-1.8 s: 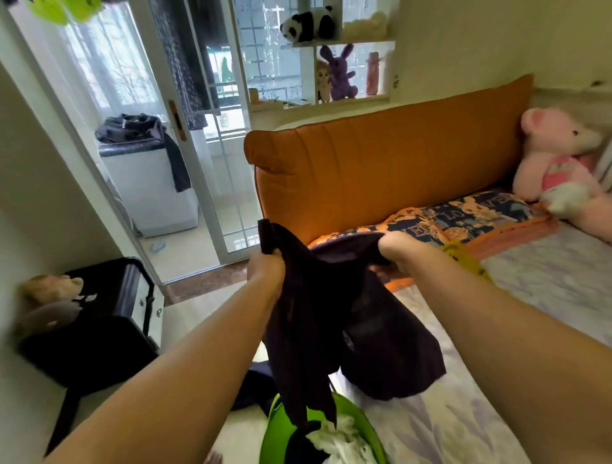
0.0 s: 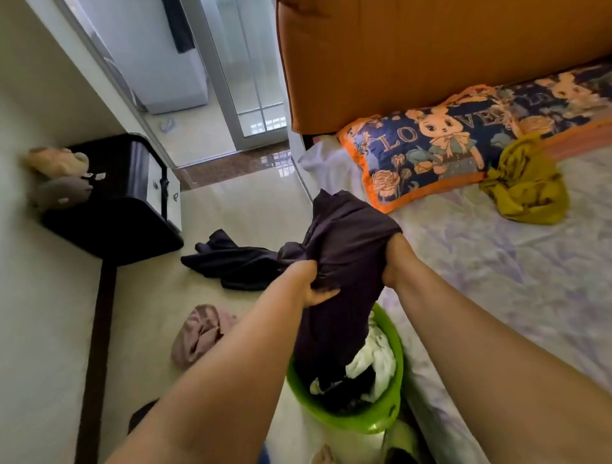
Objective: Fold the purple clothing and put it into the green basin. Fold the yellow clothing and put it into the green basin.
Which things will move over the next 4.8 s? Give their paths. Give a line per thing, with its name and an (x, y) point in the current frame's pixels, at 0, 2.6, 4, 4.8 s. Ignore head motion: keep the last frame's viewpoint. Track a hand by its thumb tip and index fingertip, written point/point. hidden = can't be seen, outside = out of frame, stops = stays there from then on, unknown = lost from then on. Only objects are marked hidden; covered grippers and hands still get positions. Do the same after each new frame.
dark purple garment: (344, 273) hidden (321, 402) (321, 402)
mustard yellow garment: (528, 184) (528, 184) (438, 237) (346, 303)
left hand: (321, 264)/(329, 263) (437, 227)/(433, 220) (404, 248)/(406, 246) (321, 272)/(332, 292)
right hand: (379, 229)/(367, 231) (439, 225)/(436, 220) (436, 251)/(425, 265) (359, 287)/(348, 288)

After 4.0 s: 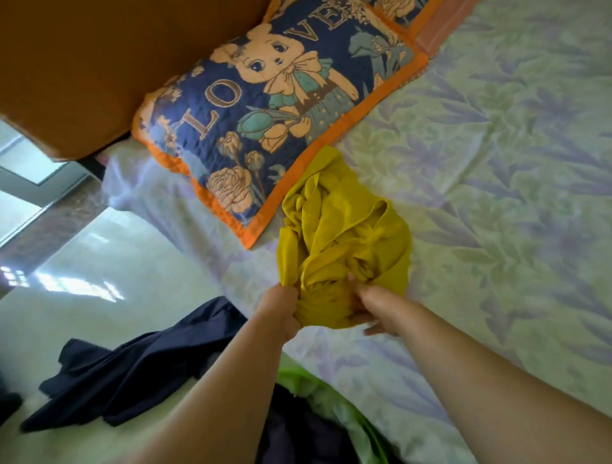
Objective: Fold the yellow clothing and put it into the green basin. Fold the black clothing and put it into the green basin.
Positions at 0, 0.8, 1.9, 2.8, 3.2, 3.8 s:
mustard yellow garment: (339, 244) (250, 453) (296, 455) (344, 415) stops
navy-black trousers: (134, 368) (134, 368) (134, 368) (134, 368) (134, 368) (120, 362)
left hand: (298, 293)/(302, 282) outside/(213, 459) outside (136, 377)/(149, 369) (152, 360)/(160, 355) (155, 333)/(152, 330)
right hand: (347, 271)/(343, 292) (241, 459)/outside outside/(305, 455) (165, 367)/(166, 359) (210, 347)/(211, 346) (180, 344)/(168, 345)

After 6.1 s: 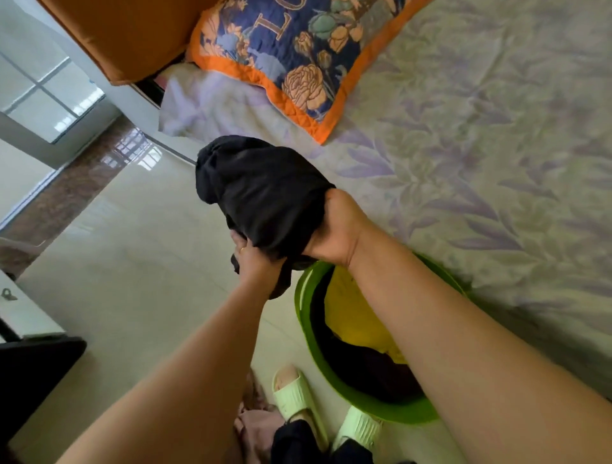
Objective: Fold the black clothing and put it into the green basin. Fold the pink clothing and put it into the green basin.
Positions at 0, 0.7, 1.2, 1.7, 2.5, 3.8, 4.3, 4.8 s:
navy-black trousers: (263, 196) (405, 240) (391, 291) (369, 300) (366, 325) (345, 358) (339, 361) (339, 361)
left hand: (289, 236)/(258, 233) (376, 237)/(394, 236) (340, 318)/(337, 307) (355, 243)/(350, 247) (348, 332)/(350, 316) (338, 325)/(338, 315) (304, 291)/(310, 279) (221, 435)/(230, 428)
right hand: (296, 191)/(274, 190) (427, 243)/(405, 239) (416, 327)/(422, 313) (386, 338)/(385, 320) (389, 337)/(404, 309) (349, 313)/(354, 300) (307, 279)/(303, 277) (259, 396)/(252, 397)

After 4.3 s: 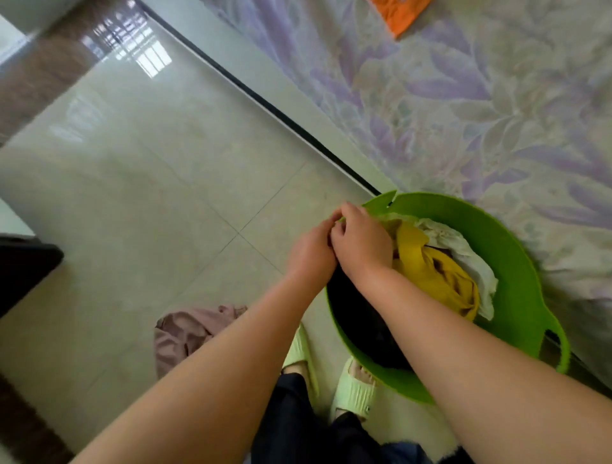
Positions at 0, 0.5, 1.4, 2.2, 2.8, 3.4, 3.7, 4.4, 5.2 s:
dusty pink garment: (191, 335) (191, 335) (181, 383) (145, 320) (144, 244) (134, 141) (136, 49) (245, 169) (589, 214)
left hand: (333, 237)/(341, 222) (208, 386)/(219, 379) (216, 365)/(188, 350) (133, 284)/(129, 260) (142, 225)/(138, 212) (96, 123)/(141, 122) (50, 54)/(141, 37) (312, 237)/(246, 242) (439, 213)/(468, 201)
right hand: (341, 221)/(334, 218) (256, 350)/(248, 348) (224, 348)/(220, 344) (216, 291)/(218, 282) (183, 169)/(186, 184) (227, 192)/(263, 165) (239, 184)/(261, 175) (266, 132)/(242, 144) (560, 244)/(532, 238)

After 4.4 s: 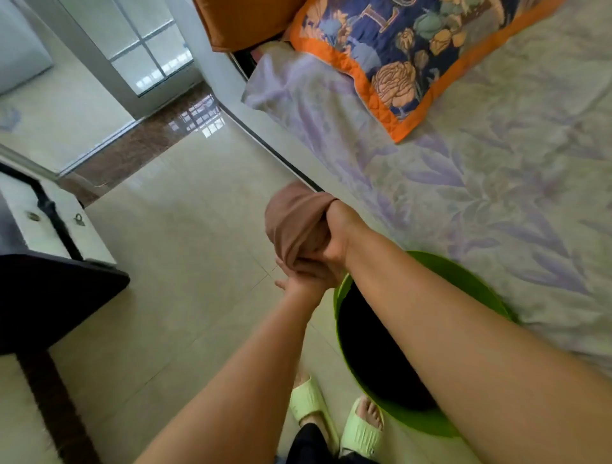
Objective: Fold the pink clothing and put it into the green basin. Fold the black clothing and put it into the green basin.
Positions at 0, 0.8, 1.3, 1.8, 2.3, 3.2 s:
dusty pink garment: (300, 228) (440, 264) (420, 314) (408, 302) (363, 310) (363, 310)
left hand: (334, 273)/(289, 273) (418, 265)/(438, 259) (405, 318)/(386, 295) (449, 353)/(464, 331) (569, 444)/(576, 441) outside
right hand: (313, 208)/(297, 212) (500, 293)/(480, 287) (477, 373)/(474, 365) (475, 369)/(477, 361) outside outside

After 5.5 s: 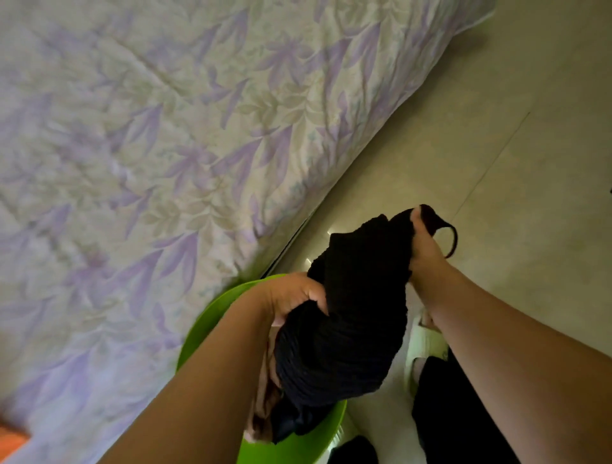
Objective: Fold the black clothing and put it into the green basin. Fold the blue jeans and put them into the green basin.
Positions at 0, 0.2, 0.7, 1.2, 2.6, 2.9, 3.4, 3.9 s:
black camisole: (354, 306) (301, 311) (254, 362) (268, 347) (274, 357) stops
blue jeans: (467, 408) (467, 408) (467, 408) (467, 408) (467, 408) (467, 408) (456, 390) (441, 401)
left hand: (320, 322)/(336, 319) (254, 352)/(265, 345) (196, 343)/(214, 335) (282, 380)/(273, 333) (427, 412)/(436, 393) outside/(456, 458) outside outside
right hand: (409, 211)/(383, 227) (356, 242)/(354, 240) (289, 373)/(276, 358) (295, 386)/(295, 369) (434, 456)/(423, 440) outside outside outside/(480, 460)

